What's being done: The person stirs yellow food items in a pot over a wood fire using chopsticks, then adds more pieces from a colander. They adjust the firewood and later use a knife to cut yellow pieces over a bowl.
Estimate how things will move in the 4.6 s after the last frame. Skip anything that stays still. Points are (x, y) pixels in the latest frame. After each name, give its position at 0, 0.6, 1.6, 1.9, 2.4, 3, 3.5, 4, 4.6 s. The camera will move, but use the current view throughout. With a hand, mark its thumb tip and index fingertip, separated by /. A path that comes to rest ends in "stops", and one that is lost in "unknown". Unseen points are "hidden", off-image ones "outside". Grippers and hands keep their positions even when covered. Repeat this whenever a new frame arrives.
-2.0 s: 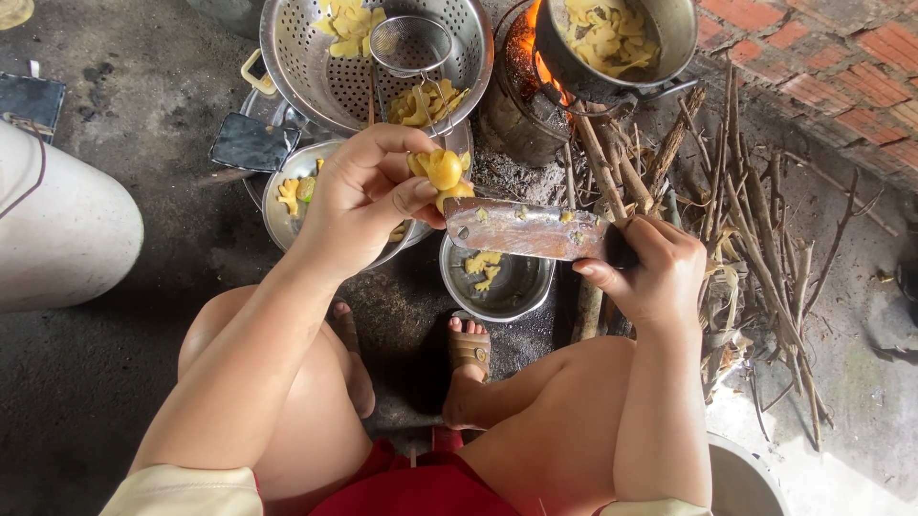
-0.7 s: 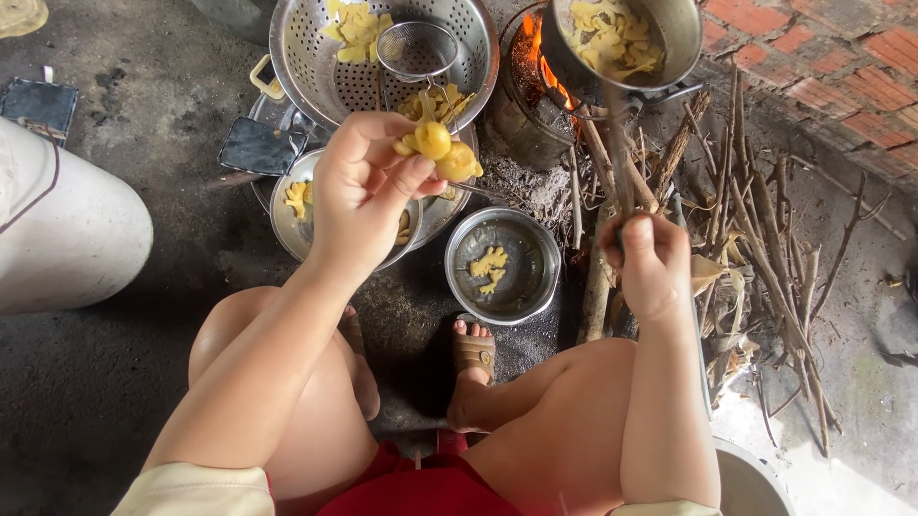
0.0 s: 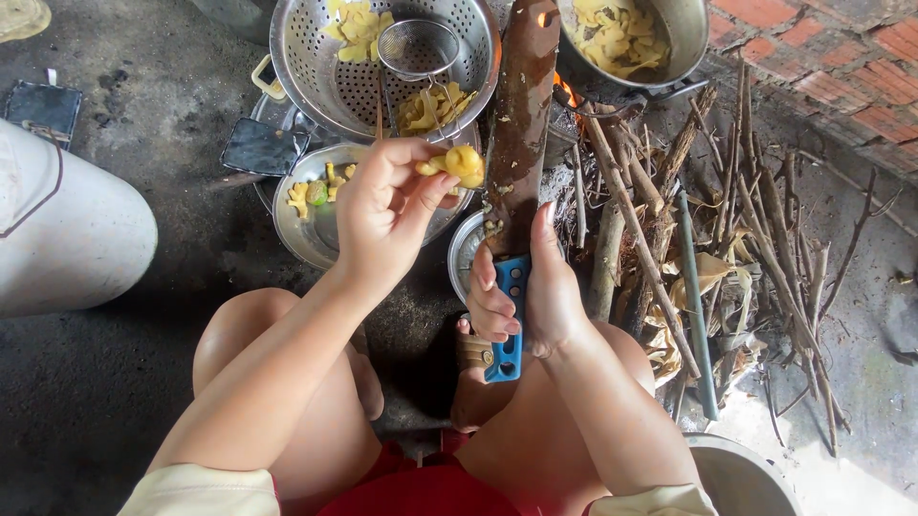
peeled yellow ginger piece: (455, 165) (477, 166) (458, 159) (462, 172) (468, 177) (483, 246) (477, 251) (475, 259) (502, 225)
large knife with blue handle: (515, 179) (542, 173) (532, 147) (520, 156) (548, 146) (616, 150) (608, 129) (587, 117) (601, 116)
left hand: (448, 173)/(438, 149) (467, 168)/(466, 150) (458, 168)/(456, 146) (468, 177)/(469, 156) (472, 178)/(474, 162) (482, 255)/(486, 247) (477, 257)/(469, 252) (473, 279)/(463, 271) (503, 237)/(503, 210)
right hand: (566, 205)/(492, 282) (583, 186)/(540, 250) (575, 195)/(488, 245) (563, 208)/(487, 260) (584, 204)/(502, 245) (646, 148)/(569, 188) (627, 139)/(568, 181) (607, 133)/(550, 177) (622, 134)/(563, 176)

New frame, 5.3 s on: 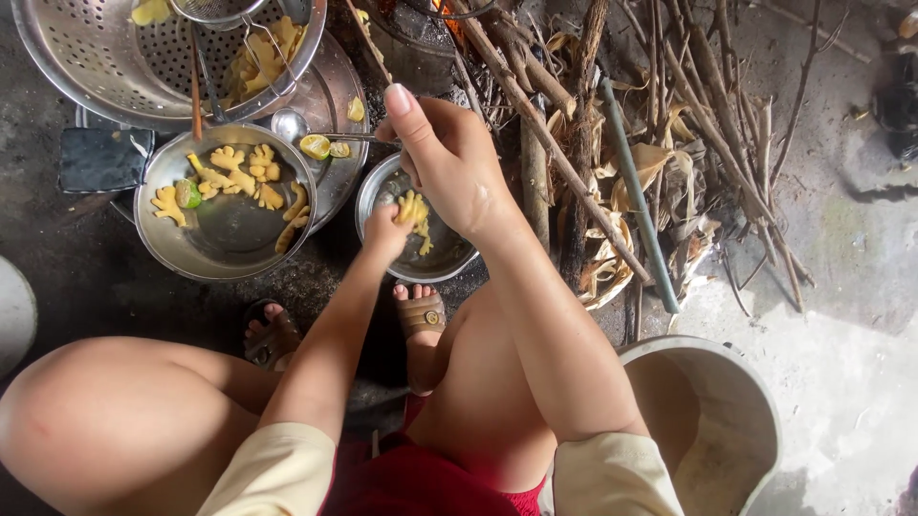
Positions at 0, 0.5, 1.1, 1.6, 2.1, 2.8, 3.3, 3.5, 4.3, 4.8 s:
peeled yellow ginger piece: (406, 209) (360, 129) (204, 137) (147, 176) (139, 183) (154, 190) (183, 174) (151, 176) (140, 189) (129, 182)
large knife with blue handle: (376, 57) (392, 60) (287, 84) (234, 140) (223, 141) (204, 123) (287, 95) (297, 101) (243, 150) (278, 140)
left hand: (416, 216)/(407, 227) (363, 148)/(359, 138) (221, 170)/(191, 138) (177, 202)/(142, 163) (171, 211)/(118, 166) (181, 210)/(124, 163) (195, 189)/(154, 144) (162, 197)/(112, 146) (135, 204)/(105, 158) (146, 203)/(88, 160)
right hand: (397, 97)/(382, 150) (421, 75)/(375, 136) (308, 167)/(289, 196) (279, 235)/(268, 255) (274, 238)/(267, 263) (295, 231)/(326, 267) (355, 191)/(390, 214) (340, 180)/(363, 236) (293, 233)/(292, 258) (313, 224)/(324, 247)

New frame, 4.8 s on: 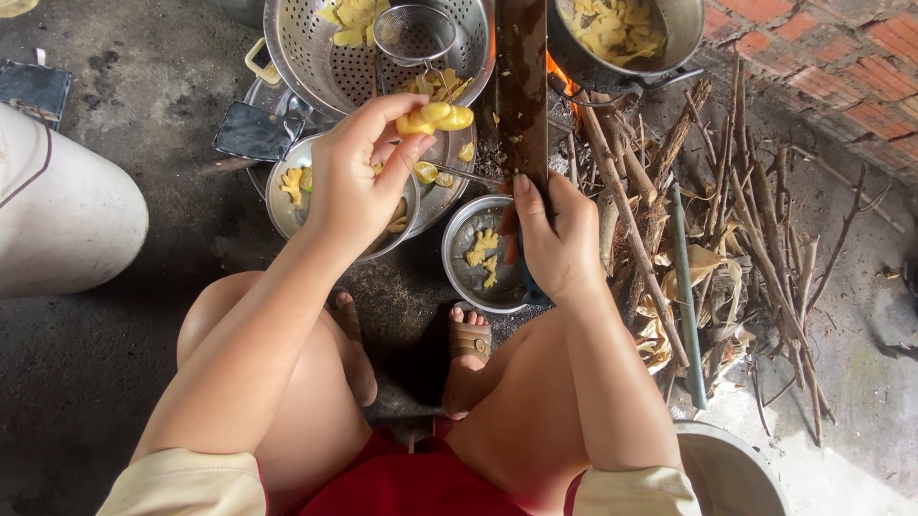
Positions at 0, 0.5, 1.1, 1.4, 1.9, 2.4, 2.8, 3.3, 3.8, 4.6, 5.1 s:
peeled yellow ginger piece: (435, 119) (425, 103) (401, 108) (396, 103) (398, 107) (398, 110) (402, 113) (402, 115) (399, 111) (402, 98) (409, 86)
large knife with blue handle: (522, 122) (545, 196) (510, 255) (510, 250) (507, 251) (511, 256) (524, 261) (537, 253) (531, 265) (611, 116) (493, 76)
left hand: (431, 136)/(426, 98) (423, 121)/(414, 84) (396, 120)/(389, 87) (388, 124)/(382, 87) (389, 126)/(386, 91) (391, 127)/(385, 92) (395, 126)/(389, 91) (396, 129)/(389, 98) (393, 128)/(388, 93) (397, 117)/(392, 94) (410, 106)/(410, 66)
right hand: (520, 184)/(515, 205) (565, 237)/(561, 215) (511, 288)/(520, 280) (515, 288)/(526, 281) (510, 291)/(520, 293) (516, 293)/(522, 292) (529, 293)/(534, 294) (542, 287)/(551, 280) (540, 298)/(550, 289) (584, 182)/(576, 189) (482, 153)/(467, 174)

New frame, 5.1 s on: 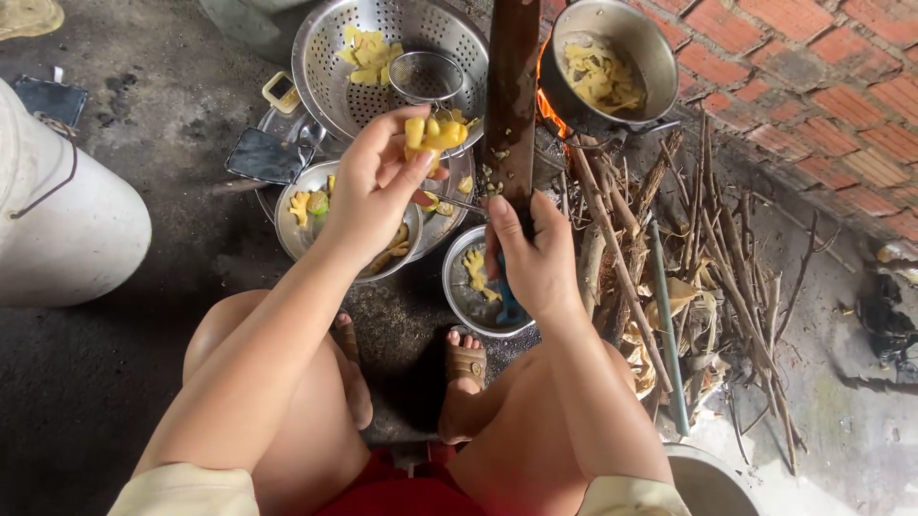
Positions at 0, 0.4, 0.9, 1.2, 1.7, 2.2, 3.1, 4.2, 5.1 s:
peeled yellow ginger piece: (435, 135) (437, 134) (431, 145) (428, 146) (420, 140) (439, 154) (460, 151) (542, 175) (556, 174)
large knife with blue handle: (511, 129) (496, 123) (453, 116) (445, 121) (523, 106) (470, 121) (552, 120) (641, 151) (614, 160)
left hand: (435, 152)/(437, 117) (434, 152)/(434, 137) (443, 160)/(438, 153) (439, 162)/(437, 152) (422, 152)/(421, 142) (448, 165)/(443, 151) (463, 163)/(461, 154) (543, 183)/(541, 176) (557, 180)/(561, 169)
right hand: (499, 196)/(482, 213) (487, 194)/(487, 218) (470, 193)/(489, 217) (470, 191)/(488, 215) (515, 170)/(520, 204) (476, 198)/(490, 224) (543, 181)/(536, 205) (619, 191)/(601, 204) (590, 206)/(570, 222)

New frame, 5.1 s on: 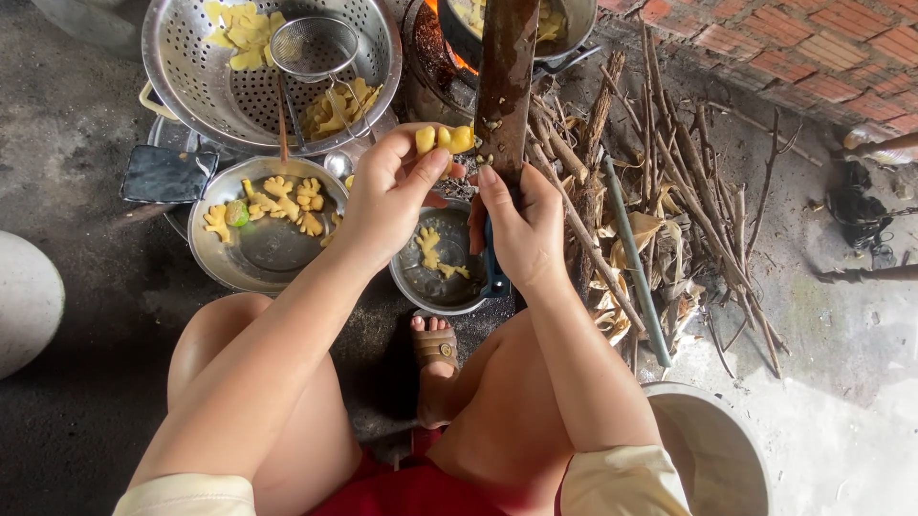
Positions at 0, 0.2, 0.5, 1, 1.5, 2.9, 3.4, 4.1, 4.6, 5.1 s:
peeled yellow ginger piece: (445, 139) (443, 139) (443, 141) (423, 117) (406, 99) (391, 94) (405, 104) stops
large knife with blue handle: (503, 112) (502, 113) (498, 113) (501, 111) (467, 122) (489, 122) (471, 115) (455, 125) (454, 136) (488, 121)
left hand: (445, 146)/(451, 133) (446, 147)/(452, 133) (444, 152)/(448, 133) (423, 122)/(428, 102) (412, 116)/(409, 93) (399, 114)/(396, 95) (409, 121)/(412, 99) (410, 124)/(404, 98) (406, 122)/(404, 91) (403, 120)/(400, 92)
right hand: (489, 167)/(475, 188) (487, 166)/(476, 186) (485, 164)/(474, 188) (489, 166)/(474, 189) (460, 202)/(467, 224) (485, 181)/(473, 199) (462, 191)/(470, 209) (445, 200)/(450, 215) (449, 196)/(444, 215) (470, 179)/(468, 192)

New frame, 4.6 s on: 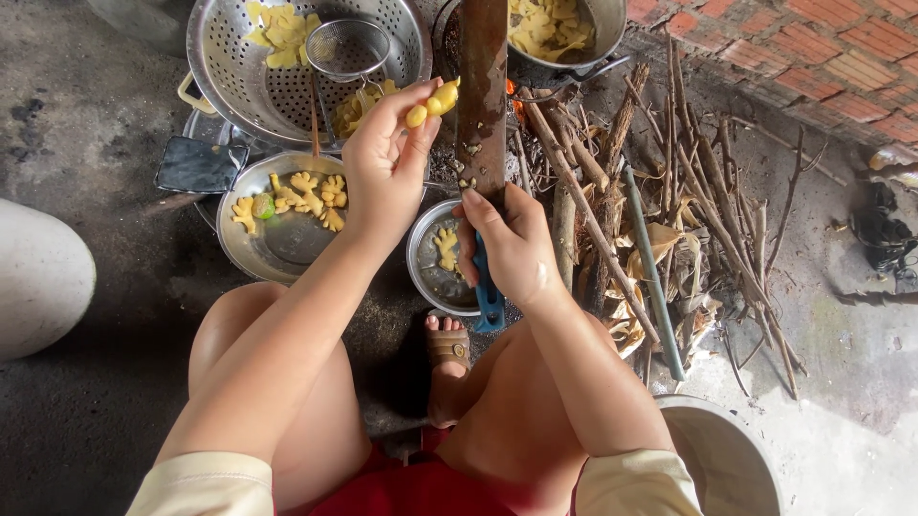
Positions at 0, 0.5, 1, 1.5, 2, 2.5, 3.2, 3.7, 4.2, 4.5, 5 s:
peeled yellow ginger piece: (433, 103) (429, 101) (441, 110) (451, 120) (455, 129) (445, 149) (455, 161) stops
large knife with blue handle: (482, 136) (516, 123) (505, 119) (520, 122) (513, 122) (501, 121) (519, 126) (510, 117) stops
left hand: (436, 121)/(435, 91) (433, 118)/(431, 91) (444, 126)/(449, 96) (448, 132)/(455, 104) (454, 139)/(457, 109) (438, 149)/(445, 126) (455, 151)/(466, 135) (451, 159)/(460, 141) stops
right hand: (474, 195)/(467, 214) (495, 179)/(492, 192) (492, 183)/(482, 192) (500, 187)/(488, 194) (495, 191)/(486, 197) (503, 204)/(493, 214) (528, 200)/(503, 216) (510, 196)/(496, 206) (509, 187)/(507, 213) (508, 187)/(503, 218) (504, 186)/(503, 232)

